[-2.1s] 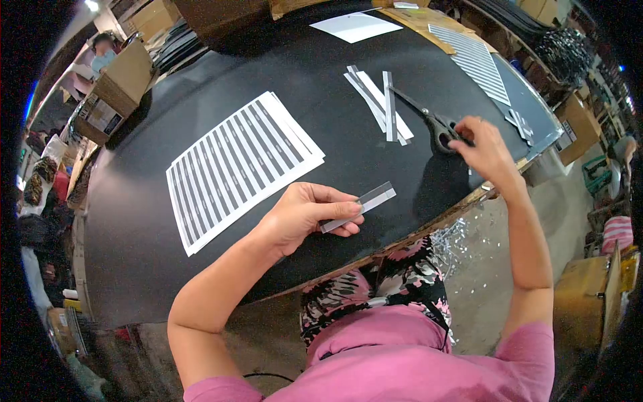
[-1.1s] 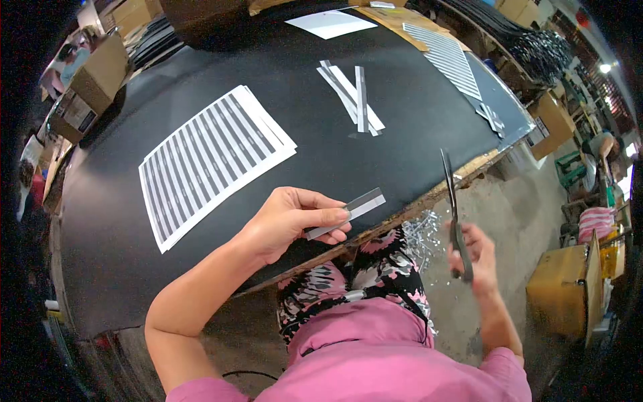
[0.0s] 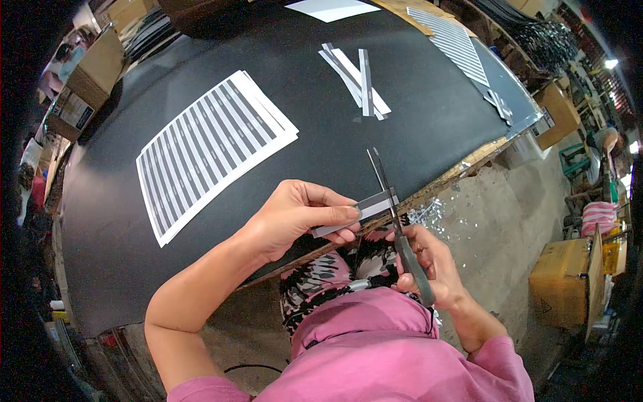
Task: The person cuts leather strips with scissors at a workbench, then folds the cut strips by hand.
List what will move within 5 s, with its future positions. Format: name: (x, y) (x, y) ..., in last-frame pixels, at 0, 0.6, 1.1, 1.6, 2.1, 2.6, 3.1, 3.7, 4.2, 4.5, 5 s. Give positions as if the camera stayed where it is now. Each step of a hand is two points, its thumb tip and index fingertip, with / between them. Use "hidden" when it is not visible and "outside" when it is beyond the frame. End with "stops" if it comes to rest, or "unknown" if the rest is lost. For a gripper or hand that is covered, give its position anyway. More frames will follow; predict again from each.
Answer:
black scissors: (398, 231) (399, 233) (398, 233) (399, 233) (400, 234) (418, 249) (397, 212) (399, 184) (386, 250) (380, 252) (376, 252)
short grey and white strip: (360, 211) (360, 213) (361, 213) (361, 214) (362, 214) (368, 242) (370, 229) (335, 183) (322, 247) (320, 252) (321, 253)
left hand: (352, 212)/(353, 211) (353, 214)/(355, 213) (353, 215)/(355, 215) (355, 216)/(356, 214) (354, 215)/(356, 215) (364, 242)/(364, 239) (355, 234)/(358, 223) (330, 171)/(342, 174) (340, 240)/(335, 245) (340, 246)/(337, 252) (339, 250)/(337, 254)
right hand: (390, 283)/(393, 240) (390, 286)/(394, 240) (392, 285)/(394, 237) (390, 287)/(395, 239) (388, 288)/(395, 241) (396, 292)/(407, 256) (377, 239)/(387, 199) (349, 217)/(375, 183) (387, 304)/(394, 257) (381, 306)/(388, 257) (378, 306)/(387, 256)

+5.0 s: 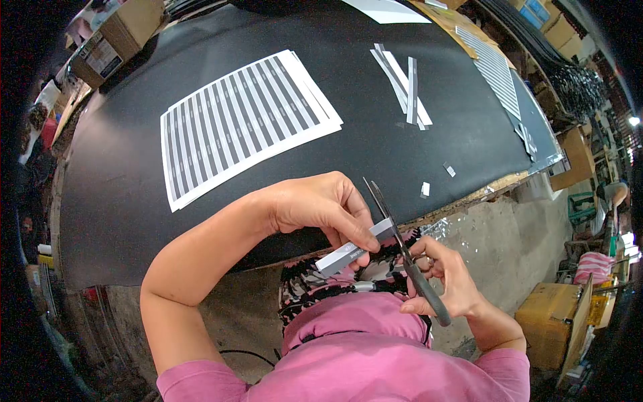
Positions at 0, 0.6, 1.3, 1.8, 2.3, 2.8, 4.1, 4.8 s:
black scissors: (406, 255) (404, 255) (406, 261) (482, 138) (475, 129) stops
short grey and white strip: (354, 248) (353, 250) (350, 254) (346, 164) (342, 148) (342, 144) (376, 132) (376, 132)
short grey and white strip: hidden hidden hidden hidden hidden (351, 119) (332, 125) (441, 124)
left hand: (374, 248)/(369, 251) (372, 249)/(368, 251) (374, 253)/(367, 256) (357, 150)/(358, 158) (348, 128)/(349, 135) (346, 127)/(343, 137) (329, 105)/(326, 115) (371, 153)/(370, 142)
right hand: (396, 309)/(410, 262) (395, 309)/(409, 262) (394, 307)/(408, 270) (474, 162)/(493, 142) (451, 130)/(436, 110) (347, 156)/(361, 144) (452, 236)/(478, 195) (460, 143)/(464, 128)

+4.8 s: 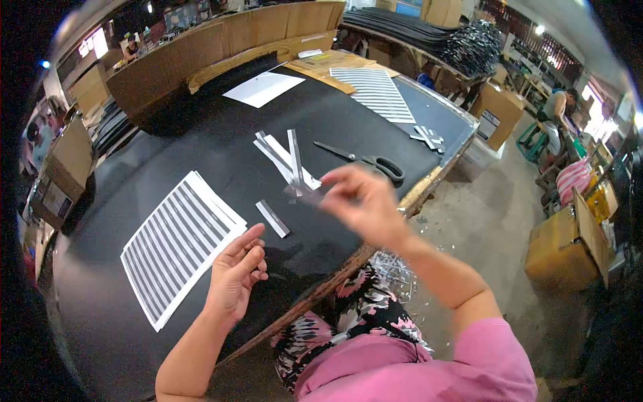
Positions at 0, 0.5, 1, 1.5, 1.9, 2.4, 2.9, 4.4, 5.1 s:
bunch of long grey and white strips: (286, 161) (286, 161) (286, 161) (286, 161) (286, 161) (286, 161) (272, 155) (273, 175) (274, 176)
left hand: (259, 247)/(261, 235) (268, 250)/(270, 237) (252, 240)/(256, 230) (253, 240)/(255, 230) (252, 245)/(261, 228) (291, 271)/(292, 240) (246, 197)/(252, 171) (257, 175)/(255, 167) (258, 177)/(255, 171)
right hand: (330, 199)/(329, 185) (387, 140)/(387, 123) (341, 183)/(312, 175) (354, 199)/(325, 181) (408, 240)/(376, 225) (313, 178)/(312, 158) (280, 179)/(284, 162) (299, 173)/(293, 165) (301, 181)/(300, 176)

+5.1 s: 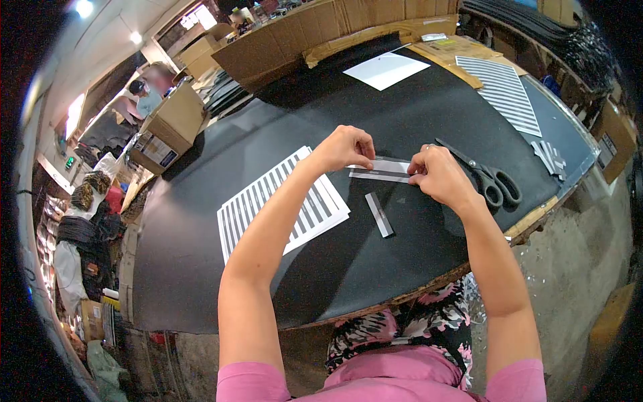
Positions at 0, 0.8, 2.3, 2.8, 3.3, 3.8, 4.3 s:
left hand: (370, 166)/(369, 159) (370, 171)/(371, 159) (368, 166)/(372, 153) (370, 164)/(372, 154) (363, 158)/(371, 146) (358, 170)/(368, 156) (357, 172)/(363, 160)
right hand: (415, 180)/(415, 175) (418, 158)/(418, 153) (412, 172)/(415, 161) (421, 168)/(423, 158) (413, 164)/(416, 153) (408, 178)/(415, 166) (408, 176)/(411, 151)

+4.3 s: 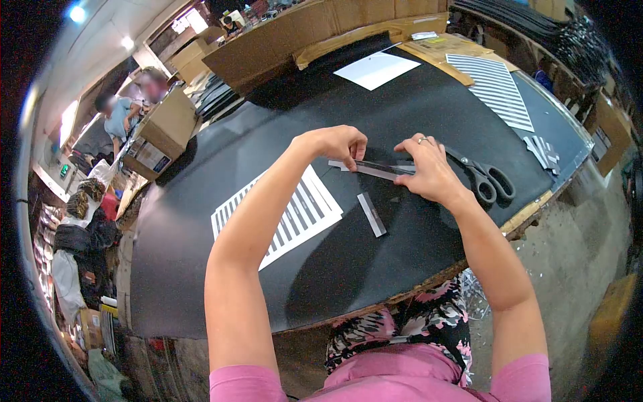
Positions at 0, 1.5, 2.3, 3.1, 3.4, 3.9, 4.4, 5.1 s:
bunch of long grey and white strips: (378, 168) (356, 266) (352, 275) (350, 271) (349, 272) (335, 277) (362, 269) (359, 271)
left hand: (350, 173)/(355, 161) (323, 281)/(325, 267) (326, 284)/(325, 270) (323, 280)/(327, 267) (322, 284)/(322, 264) (318, 296)/(282, 247) (347, 280)/(355, 267) (349, 277)/(355, 266)
right hand: (400, 175)/(403, 150) (401, 261)/(392, 228) (403, 272)/(401, 215) (395, 270)/(375, 255) (391, 263)/(380, 258) (388, 261)/(379, 258) (391, 266)/(378, 260) (406, 263)/(404, 215)

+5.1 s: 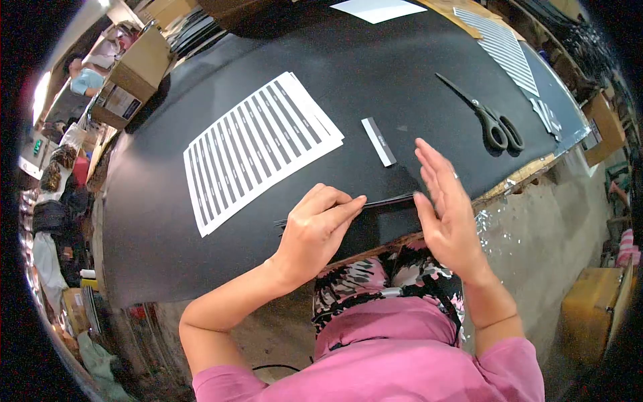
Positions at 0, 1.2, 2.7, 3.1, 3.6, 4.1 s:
short grey and white strip: (379, 142) (384, 139) (381, 202) stops
left hand: (355, 213)/(365, 199) (352, 213)/(362, 200) (348, 215)/(368, 199) (348, 215)/(369, 199) (345, 218)/(371, 201) (355, 214)/(366, 183)
right hand: (424, 199)/(427, 140) (394, 136)/(396, 120) (396, 205)/(400, 201) (399, 205)/(402, 201) (400, 204)/(402, 199) (401, 198)/(400, 183)

